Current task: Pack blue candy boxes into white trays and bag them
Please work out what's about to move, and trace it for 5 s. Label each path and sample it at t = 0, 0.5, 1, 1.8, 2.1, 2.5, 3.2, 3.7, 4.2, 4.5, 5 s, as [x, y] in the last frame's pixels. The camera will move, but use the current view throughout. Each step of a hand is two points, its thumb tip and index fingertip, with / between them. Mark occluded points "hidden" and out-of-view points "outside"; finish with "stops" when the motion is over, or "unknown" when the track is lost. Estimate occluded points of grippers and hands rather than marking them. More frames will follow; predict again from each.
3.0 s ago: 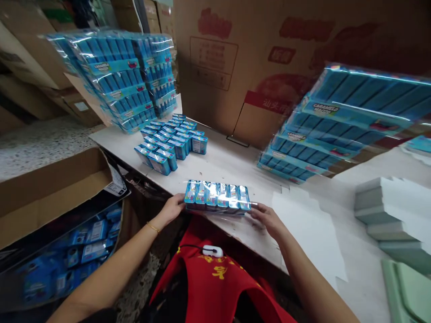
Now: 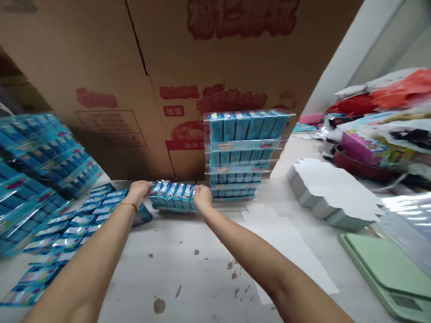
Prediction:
bagged tray of blue candy boxes: [173, 196] [182, 209] [188, 213] [233, 203] [240, 207] stops
white and blue foldable cardboard tray: [286, 249] [286, 249] [313, 288] outside outside outside [182, 291] [192, 286] [192, 286] [187, 278] [185, 278]
left hand: [156, 183]/[152, 183] [158, 191]/[155, 192] [166, 206]/[163, 208] [218, 197]/[211, 192] [245, 222]/[240, 207] [261, 241]/[257, 230] outside/[139, 301] outside outside outside outside
right hand: [196, 190]/[191, 190] [210, 197]/[205, 200] [260, 253]/[255, 237] [278, 279]/[276, 258] outside/[380, 322] outside [212, 316]/[214, 279] outside outside outside outside

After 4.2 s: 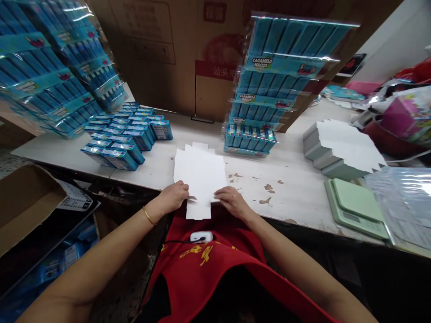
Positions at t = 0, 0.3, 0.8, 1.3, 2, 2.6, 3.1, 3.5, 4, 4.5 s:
white and blue foldable cardboard tray: [199, 178] [197, 172] [197, 170] [199, 164] [198, 163] [202, 170] [198, 171] [199, 194] [201, 200] [201, 201]
left hand: [186, 195]/[185, 201] [196, 193]/[191, 196] [200, 190]/[196, 194] [198, 193]/[195, 196] [196, 187]/[197, 190] [202, 201]/[199, 200] [181, 173]/[181, 163] [185, 171]/[183, 167] [189, 171]/[188, 175] [193, 170]/[192, 168]
right hand: [218, 199]/[212, 199] [206, 191]/[209, 194] [204, 202]/[204, 193] [208, 192]/[202, 179] [212, 189]/[213, 167] [215, 179]/[207, 173] [196, 200]/[195, 201] [195, 235]/[197, 233] [209, 167]/[205, 168] [208, 171]/[205, 172]

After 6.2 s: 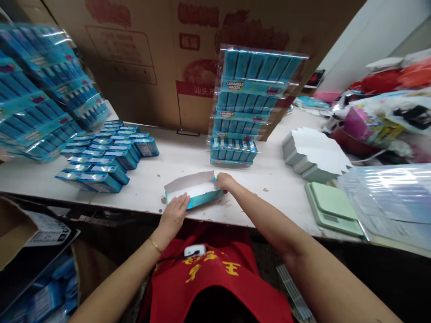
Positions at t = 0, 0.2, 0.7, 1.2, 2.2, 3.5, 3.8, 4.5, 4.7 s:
white and blue foldable cardboard tray: [193, 190] [193, 190] [193, 193] [194, 199] [195, 197] [179, 163] [185, 155] stops
white and blue foldable cardboard tray: [319, 149] [319, 149] [319, 149] [319, 149] [319, 149] [324, 141] [320, 145] [332, 138] [336, 135]
left hand: [187, 210]/[191, 198] [184, 208]/[189, 204] [187, 210]/[186, 211] unknown
right hand: [215, 184]/[218, 182] [205, 204]/[205, 195] [203, 195]/[202, 185] [207, 187]/[205, 185] [211, 184]/[212, 177] [311, 159]/[314, 156] [324, 152]/[321, 160] unknown

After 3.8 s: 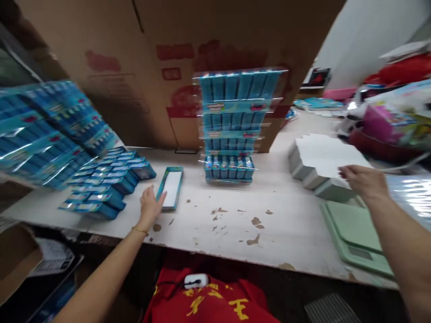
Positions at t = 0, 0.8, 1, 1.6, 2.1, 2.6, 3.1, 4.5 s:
white and blue foldable cardboard tray: [328, 157] [342, 150] [347, 148] [217, 240] [192, 246] [179, 244] [175, 231] [168, 229]
left hand: [165, 193]/[153, 185] [172, 201]/[168, 192] [174, 211]/[174, 201] [187, 259]/[198, 253] [166, 262]/[179, 253] [169, 262]/[175, 261] [180, 247]/[178, 249] [170, 244]/[172, 246]

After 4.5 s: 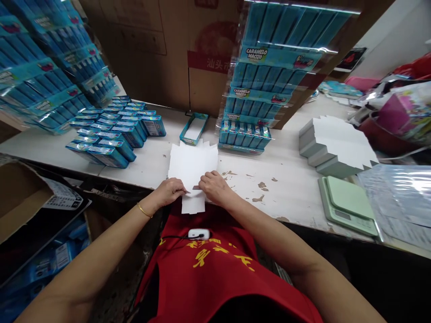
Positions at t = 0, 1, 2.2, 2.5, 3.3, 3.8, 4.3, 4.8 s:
white and blue foldable cardboard tray: [193, 172] [196, 171] [190, 163] [188, 163] [189, 170] [190, 193] [191, 199] [190, 205]
left hand: [186, 192]/[187, 194] [196, 189]/[191, 190] [184, 182]/[189, 179] [190, 187]/[192, 189] [183, 173]/[186, 165] [175, 174]/[176, 168] [171, 177]/[179, 166] [176, 174]/[182, 171]
right hand: [200, 185]/[204, 188] [202, 212]/[195, 196] [204, 189]/[193, 175] [203, 191]/[193, 175] [205, 186]/[197, 180] [188, 225]/[188, 221] [206, 166]/[198, 164] [195, 172]/[187, 169]

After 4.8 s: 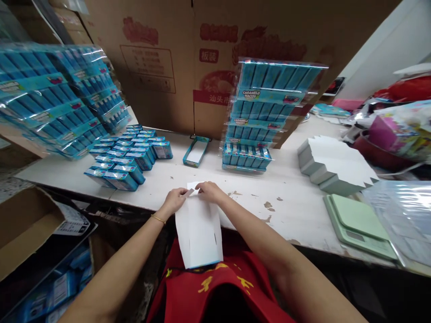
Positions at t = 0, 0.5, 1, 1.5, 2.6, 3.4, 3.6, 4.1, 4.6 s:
white and blue foldable cardboard tray: [199, 228] [201, 229] [198, 234] [201, 213] [198, 195] [199, 192] [199, 194] [200, 199] [201, 202]
left hand: [185, 196]/[190, 192] [192, 196]/[190, 191] [195, 193]/[190, 194] [188, 173]/[188, 181] [197, 217]/[199, 204] [195, 207]/[191, 208] [198, 209]/[194, 208] [191, 194]/[192, 191] [191, 192]/[192, 191]
right hand: [203, 194]/[195, 190] [202, 195]/[204, 181] [203, 191]/[206, 184] [204, 172]/[198, 177] [220, 188]/[218, 185] [207, 205]/[211, 204] [208, 188]/[207, 181] [211, 191]/[208, 186] [214, 187]/[211, 184]

